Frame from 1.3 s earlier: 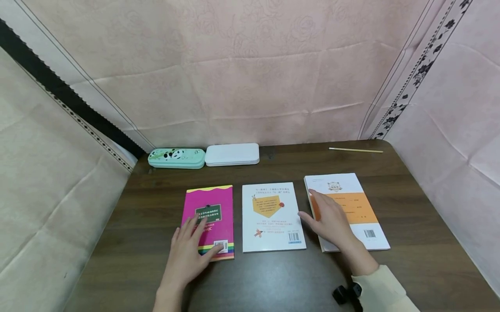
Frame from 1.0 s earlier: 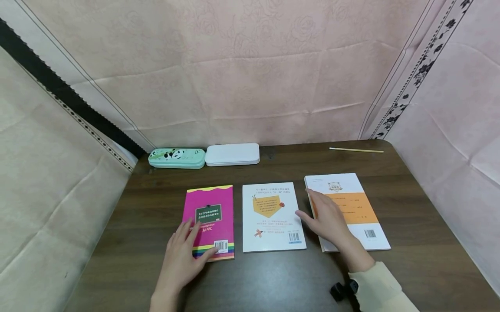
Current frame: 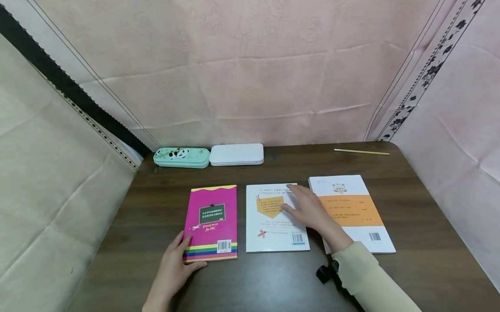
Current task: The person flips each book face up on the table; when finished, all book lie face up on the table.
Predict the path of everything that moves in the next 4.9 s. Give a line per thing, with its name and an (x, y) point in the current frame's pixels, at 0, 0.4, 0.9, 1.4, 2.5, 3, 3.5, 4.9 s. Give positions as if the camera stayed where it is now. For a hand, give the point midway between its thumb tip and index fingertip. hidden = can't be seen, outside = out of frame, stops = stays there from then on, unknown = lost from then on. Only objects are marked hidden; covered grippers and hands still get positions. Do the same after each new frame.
pink ABC book: (211, 223) (212, 221) (215, 219) (215, 219) (216, 220) (215, 218) (215, 208) (210, 203)
left hand: (196, 246) (197, 245) (200, 243) (200, 241) (200, 243) (197, 243) (185, 238) (187, 232)
right hand: (282, 196) (272, 194) (259, 190) (248, 189) (236, 187) (237, 185) (239, 180) (237, 160)

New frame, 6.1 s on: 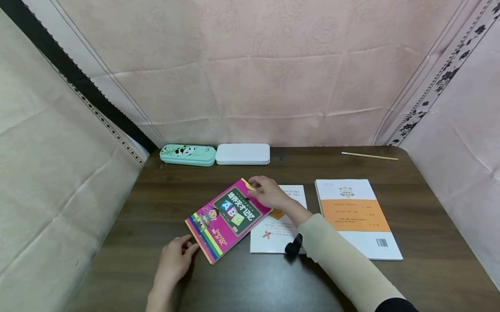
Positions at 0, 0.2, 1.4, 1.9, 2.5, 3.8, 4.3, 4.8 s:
pink ABC book: (229, 219) (229, 219) (227, 220) (222, 220) (215, 217) (211, 215) stops
left hand: (193, 240) (187, 237) (198, 236) (199, 240) (197, 238) (214, 227) (232, 226) (250, 232)
right hand: (247, 186) (253, 188) (256, 203) (249, 198) (238, 191) (264, 185) (282, 188) (292, 188)

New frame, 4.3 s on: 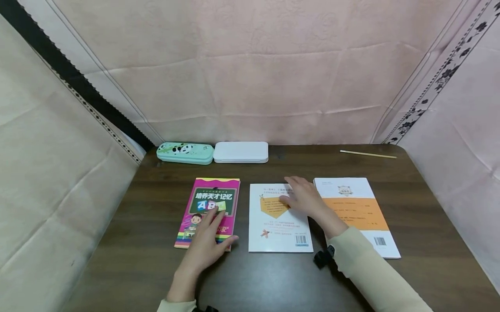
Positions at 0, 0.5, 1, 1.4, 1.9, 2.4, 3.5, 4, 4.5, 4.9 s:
white cartoon cat book: (278, 217) (278, 217) (278, 217) (280, 217) (281, 219) (284, 206) (268, 210) (266, 216) stops
left hand: (230, 225) (248, 232) (261, 241) (259, 237) (260, 238) (253, 226) (237, 213) (227, 212) (230, 214) (234, 219)
right hand: (280, 187) (291, 187) (292, 189) (296, 186) (305, 190) (310, 182) (285, 178) (289, 203) (294, 216) (297, 210)

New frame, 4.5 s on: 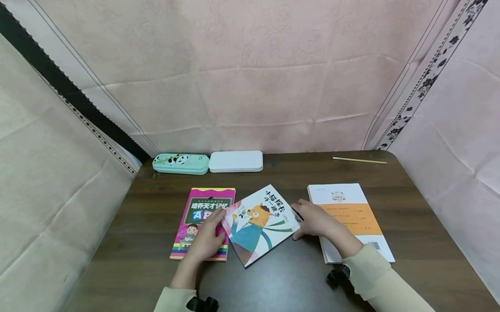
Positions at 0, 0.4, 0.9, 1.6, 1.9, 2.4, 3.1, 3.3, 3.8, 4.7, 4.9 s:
white cartoon cat book: (261, 224) (263, 224) (266, 223) (271, 221) stops
left hand: (226, 222) (230, 227) (235, 230) (246, 242) (251, 236) (275, 236) (309, 245) (314, 247) (320, 249) (320, 247) unknown
right hand: (289, 223) (292, 217) (293, 209) (290, 195) (293, 192) (319, 186) (344, 187) (345, 190) (346, 192) (361, 194) (364, 195)

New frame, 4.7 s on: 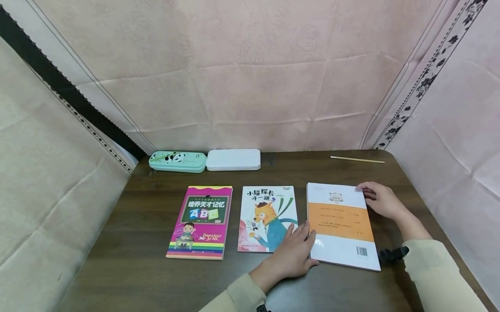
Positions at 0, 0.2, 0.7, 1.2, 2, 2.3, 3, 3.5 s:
white book with orange band: (340, 224) (342, 225) (343, 218) (341, 202) (329, 218) (324, 222) (325, 223) (331, 226)
right hand: (359, 194) (361, 195) (365, 186) (361, 170) (332, 175) (330, 186) (364, 206) (357, 202)

